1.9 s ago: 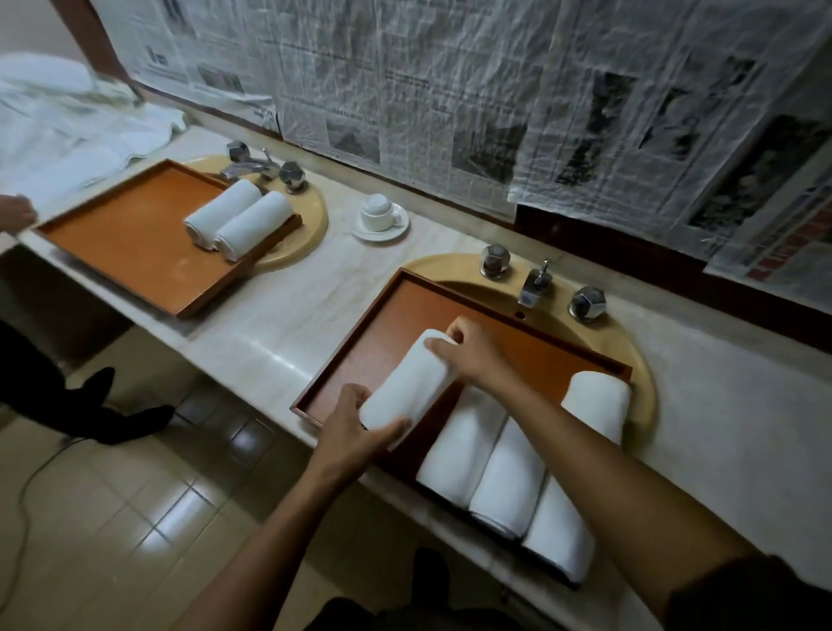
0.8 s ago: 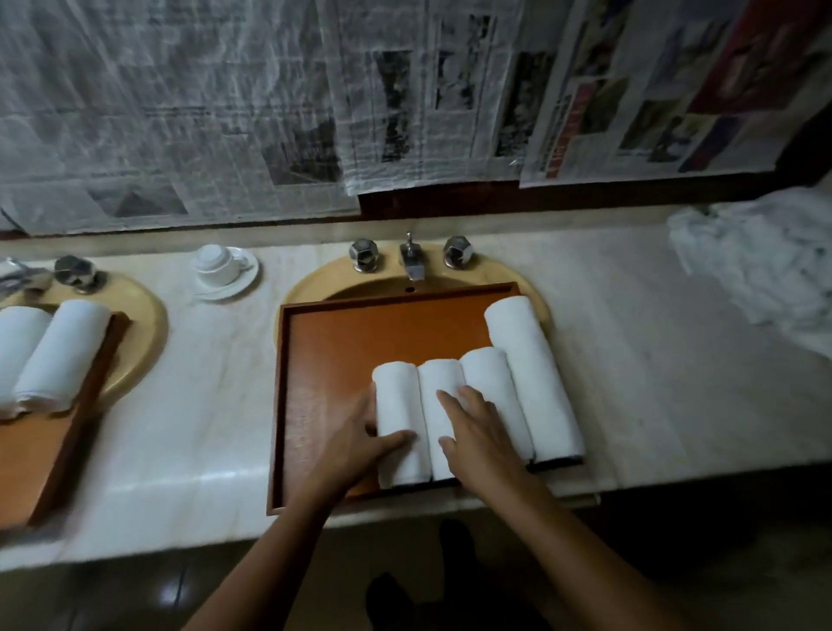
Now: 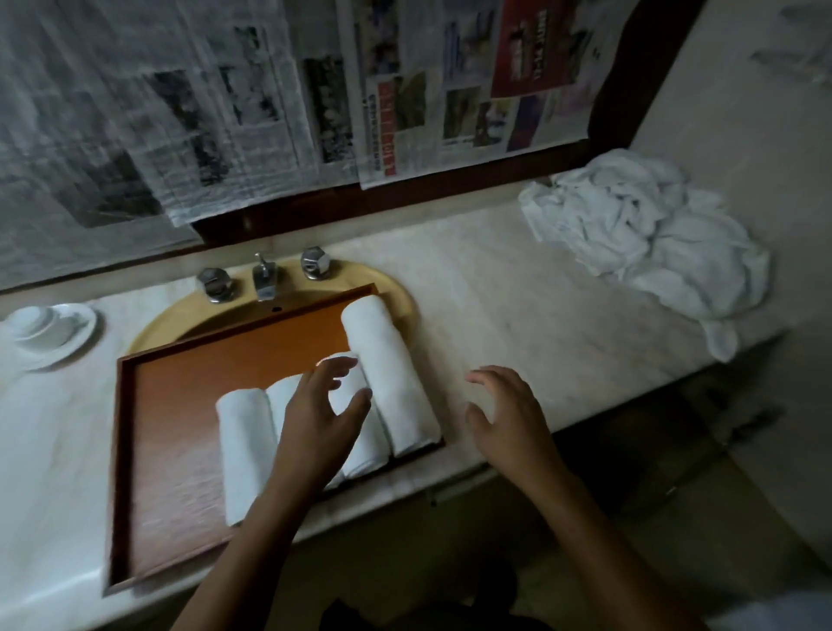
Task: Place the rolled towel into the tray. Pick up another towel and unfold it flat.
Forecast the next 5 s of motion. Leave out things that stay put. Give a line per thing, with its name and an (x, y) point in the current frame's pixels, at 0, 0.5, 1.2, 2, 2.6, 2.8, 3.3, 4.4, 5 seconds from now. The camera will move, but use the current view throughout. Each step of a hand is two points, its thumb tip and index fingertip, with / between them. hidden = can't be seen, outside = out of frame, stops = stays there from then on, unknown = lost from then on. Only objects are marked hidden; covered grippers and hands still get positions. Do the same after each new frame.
white hand towel: (698, 264) (698, 264) (704, 262) (706, 225) (645, 274) (636, 295) (657, 369) (648, 363) (629, 364)
left hand: (365, 392)/(357, 364) (567, 323)/(565, 300) (637, 267)/(642, 254) (705, 219)/(695, 211) (603, 271)/(563, 279) (566, 274)/(552, 269) (644, 330)/(608, 299) (580, 291)/(586, 283) (493, 302)/(488, 293)
right hand: (467, 404)/(466, 379) (651, 344)/(650, 323) (680, 297)/(694, 289) (730, 246)/(728, 212) (688, 229)/(681, 223) (687, 290)/(673, 282) (647, 297)/(639, 295) (728, 262)/(717, 265) (746, 238)/(745, 267)

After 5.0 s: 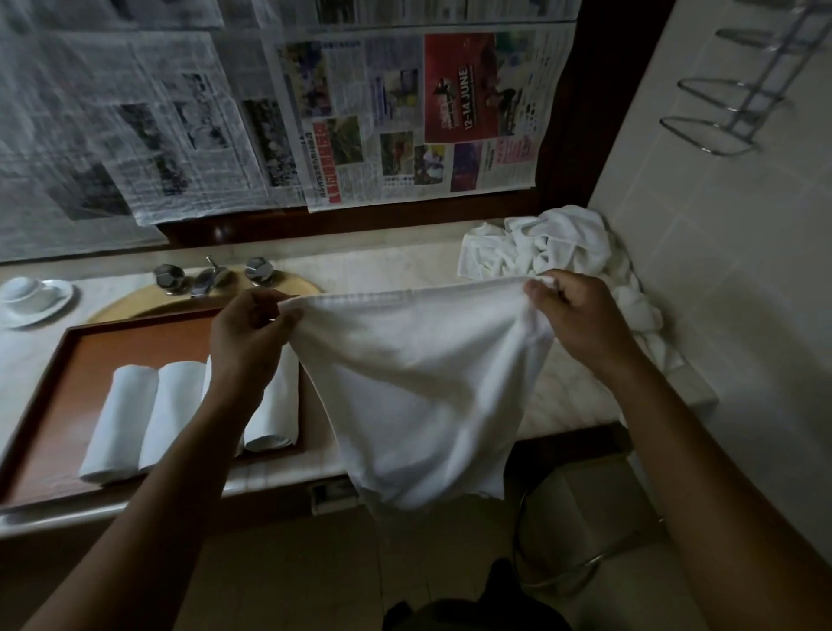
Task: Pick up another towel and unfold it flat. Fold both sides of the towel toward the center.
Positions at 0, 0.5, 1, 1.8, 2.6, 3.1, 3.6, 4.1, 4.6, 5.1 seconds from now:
white hand towel: (419, 388) (443, 443) (437, 375) (426, 311) (425, 316) (431, 341) (429, 347) (427, 355) (430, 341) (427, 350)
left hand: (298, 311)/(291, 302) (337, 421)/(337, 424) (342, 304)/(343, 308) (393, 270)/(382, 252) (380, 292)/(370, 282) (379, 349)/(367, 331) (394, 416)/(386, 392) (393, 429)/(377, 408) (463, 362)/(450, 348) (509, 335)/(484, 329)
right hand: (529, 281)/(545, 311) (530, 388)/(541, 396) (498, 293)/(505, 294) (438, 262)/(442, 242) (451, 290)/(454, 274) (480, 331)/(478, 315) (480, 389)/(478, 371) (475, 404)/(474, 378) (478, 316)/(475, 308) (455, 254)/(459, 245)

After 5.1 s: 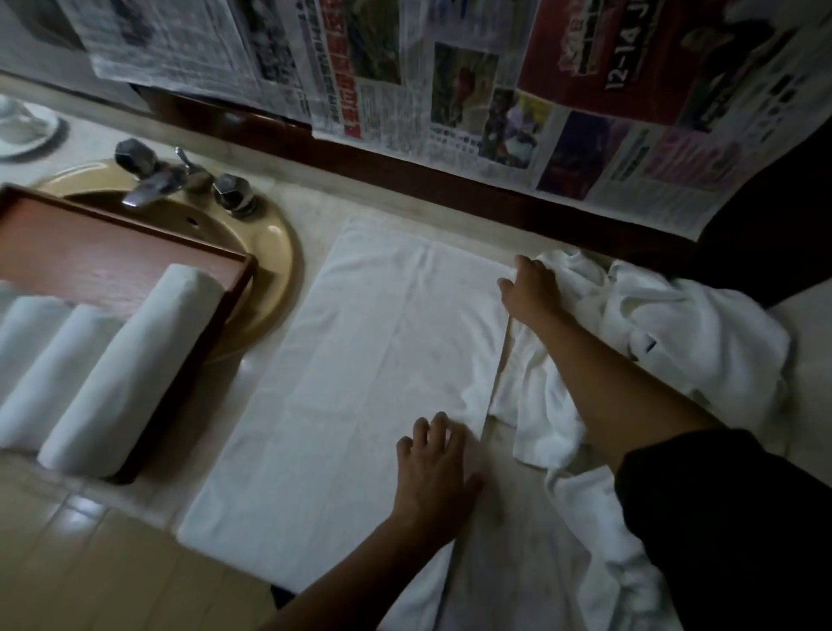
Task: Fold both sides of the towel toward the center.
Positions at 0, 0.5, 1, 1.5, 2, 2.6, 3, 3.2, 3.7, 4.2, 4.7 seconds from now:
white hand towel: (367, 416) (380, 421) (357, 433) (353, 390) (336, 392) (331, 392) (341, 394) (329, 399) (326, 405) (330, 410) (327, 412)
left hand: (485, 467)/(463, 427) (481, 474)/(471, 453) (392, 399)/(387, 420) (317, 378)/(318, 384) (303, 370)/(296, 380) (306, 368)/(298, 379) (298, 407)/(301, 435) (276, 407)/(261, 426) (273, 420)/(260, 429) (236, 497)/(239, 508) (219, 498)/(209, 509)
right hand: (501, 281)/(519, 266) (532, 253)/(533, 252) (481, 234)/(478, 230) (392, 239)/(398, 242) (394, 227)/(401, 235) (378, 267)/(383, 255) (377, 299)/(376, 275) (374, 298)/(375, 276) (342, 344)/(338, 313) (341, 360)/(334, 326) (315, 387)/(304, 349)

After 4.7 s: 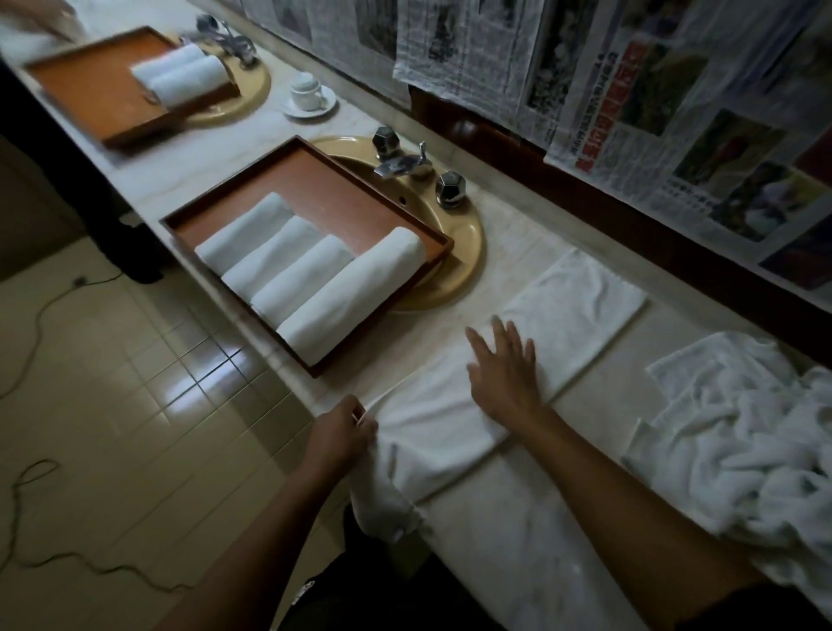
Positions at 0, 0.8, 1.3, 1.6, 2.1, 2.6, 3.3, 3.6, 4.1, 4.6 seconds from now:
white hand towel: (474, 390) (449, 398) (456, 403) (465, 403) (475, 406) (491, 396) (514, 378) (513, 378) (515, 373) (516, 371)
left hand: (371, 419)/(364, 423) (272, 478)/(266, 485) (355, 422)/(347, 416) (366, 448)/(349, 447) (405, 423)/(394, 423) (462, 366)/(447, 369) (490, 409)/(511, 376) (491, 410)/(511, 377) (493, 429)/(514, 395) (493, 430)/(515, 394)
right hand: (470, 365)/(471, 330) (430, 417)/(426, 377) (420, 483)/(439, 503) (447, 487)/(456, 493) (475, 471)/(489, 483) (535, 412)/(540, 425) (545, 278)/(558, 262) (540, 285)/(558, 263) (558, 285)/(568, 264) (563, 284)/(572, 266)

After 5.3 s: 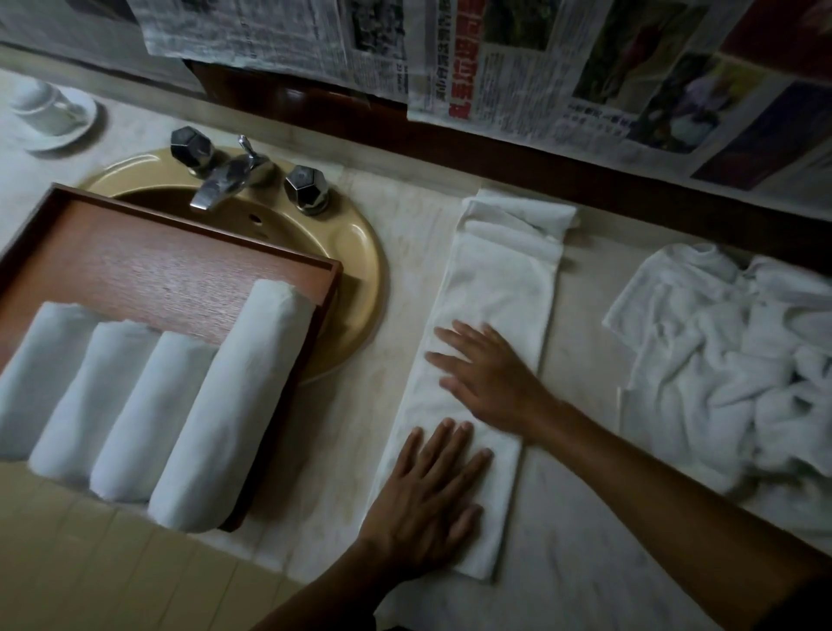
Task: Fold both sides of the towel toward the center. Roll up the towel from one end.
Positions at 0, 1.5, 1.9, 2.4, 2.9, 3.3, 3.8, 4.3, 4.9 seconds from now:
white hand towel: (471, 384) (465, 410) (457, 433) (461, 444) (468, 448) (464, 451) (460, 455) stops
left hand: (473, 504)/(481, 448) (353, 584)/(369, 559) (341, 586)/(348, 580) (357, 595)/(370, 576) (338, 602)/(371, 581) (338, 603)/(368, 588) (353, 578)/(351, 579) (357, 569)/(358, 568) (357, 618)/(362, 609)
right hand: (445, 373)/(433, 343) (450, 617)/(461, 567) (456, 628)/(449, 591) outside outside outside (472, 629)/(482, 616) outside/(412, 618) outside

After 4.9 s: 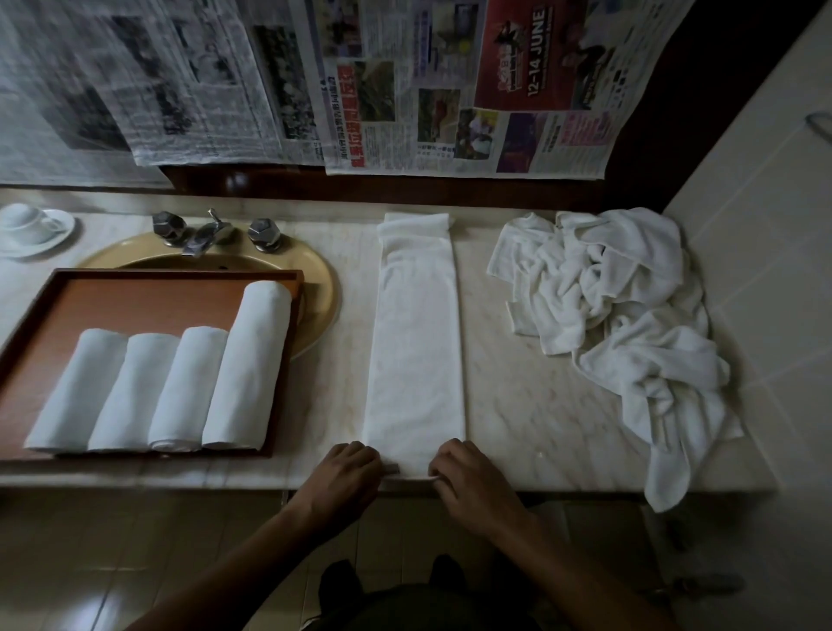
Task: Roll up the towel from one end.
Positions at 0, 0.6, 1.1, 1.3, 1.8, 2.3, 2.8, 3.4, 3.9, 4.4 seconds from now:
left hand: (378, 480)/(380, 481) (381, 453)/(381, 452) (378, 453)/(375, 450) (381, 439)/(382, 432) (383, 464)/(394, 455) (378, 449)/(387, 453) (378, 454)/(384, 443) (379, 430)/(371, 423) (375, 484)/(392, 429) (383, 439)/(384, 436)
right hand: (435, 479)/(433, 477) (438, 465)/(430, 458) (432, 478)/(419, 465) (434, 462)/(418, 451) (429, 451)/(422, 443) (436, 478)/(420, 459) (448, 461)/(424, 439) (442, 463)/(426, 442) (446, 454)/(425, 433) (451, 447)/(437, 436)

